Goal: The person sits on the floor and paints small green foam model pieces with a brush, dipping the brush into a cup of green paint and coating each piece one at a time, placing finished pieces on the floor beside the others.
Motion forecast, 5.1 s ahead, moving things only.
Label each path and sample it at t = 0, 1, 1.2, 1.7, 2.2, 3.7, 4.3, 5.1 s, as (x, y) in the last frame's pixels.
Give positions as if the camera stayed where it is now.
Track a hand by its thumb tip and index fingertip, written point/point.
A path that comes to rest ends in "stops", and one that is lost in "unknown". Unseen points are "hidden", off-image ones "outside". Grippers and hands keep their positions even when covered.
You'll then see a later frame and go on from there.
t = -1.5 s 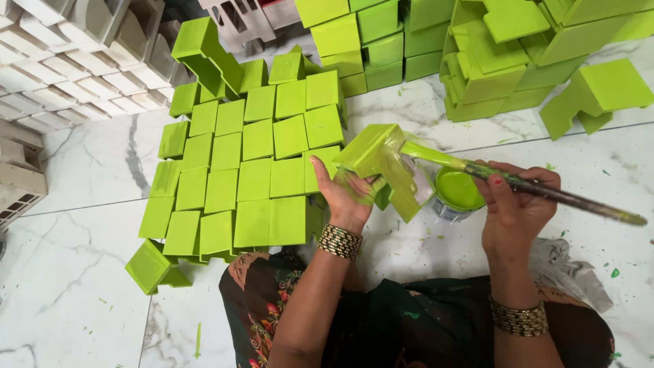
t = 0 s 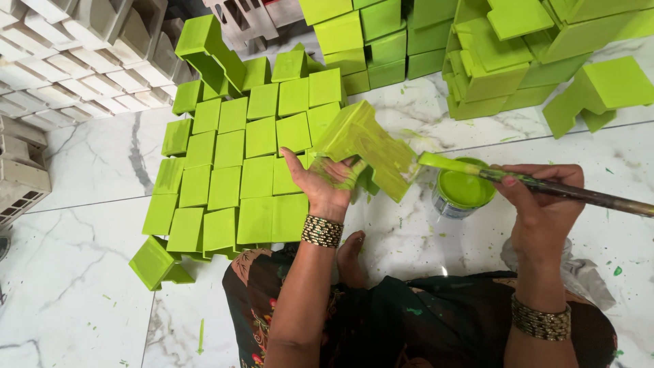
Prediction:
green foam model piece: (368, 143) (368, 141) (370, 140) (371, 142) (377, 142) (367, 128) (373, 131) (364, 138)
long dark-handled paintbrush: (536, 185) (532, 187) (523, 191) (538, 188) (534, 190) (514, 202) (514, 206) (539, 193)
right hand: (504, 176)/(535, 177) (499, 178)/(529, 175) (478, 185)/(507, 180) (503, 180)/(533, 180) (500, 181)/(529, 181) (467, 196)/(493, 188) (466, 197)/(493, 189) (496, 185)/(523, 182)

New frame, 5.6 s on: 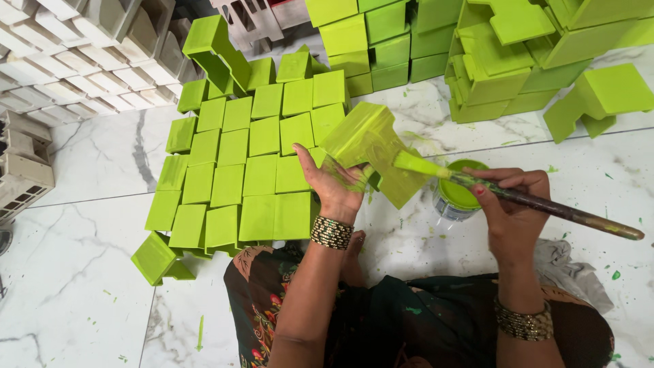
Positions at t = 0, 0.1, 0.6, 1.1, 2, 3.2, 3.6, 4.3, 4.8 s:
green foam model piece: (374, 147) (371, 146) (380, 159) (373, 153) (372, 177) (387, 176) (383, 173) (387, 171) (379, 168)
long dark-handled paintbrush: (518, 197) (525, 200) (524, 193) (531, 207) (502, 190) (477, 212) (491, 207) (474, 227) (478, 229)
left hand: (293, 148)/(346, 127) (290, 146)/(345, 127) (300, 145)/(357, 134) (292, 145)/(348, 130) (303, 163)/(358, 159) (318, 174)/(370, 168) (318, 176)/(372, 161) (311, 177)/(364, 162) (305, 179)/(357, 161)
right hand: (477, 188)/(505, 182) (480, 191)/(505, 184) (498, 181)/(523, 185) (481, 194)/(509, 190) (492, 190)/(509, 188) (458, 210)/(479, 206) (484, 204)/(511, 207) (448, 217)/(474, 214) (448, 219)/(473, 216)

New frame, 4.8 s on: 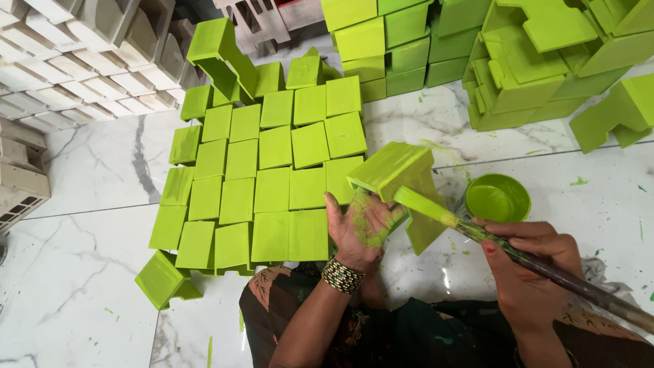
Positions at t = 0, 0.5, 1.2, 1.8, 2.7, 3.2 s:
green foam model piece: (403, 184) (395, 182) (405, 187) (409, 190) (414, 193) (416, 187)
long dark-handled paintbrush: (523, 259) (533, 263) (537, 256) (550, 247) (530, 281) (497, 288)
left hand: (322, 196)/(378, 176) (314, 197)/(370, 184) (321, 190)/(380, 173) (323, 190)/(382, 175) (333, 192)/(389, 177) (335, 194)/(392, 178)
right hand: (487, 246)/(517, 245) (494, 246)/(527, 248) (503, 237)/(536, 238) (525, 233)/(556, 237) (493, 254)/(522, 256) (465, 266)/(494, 267)

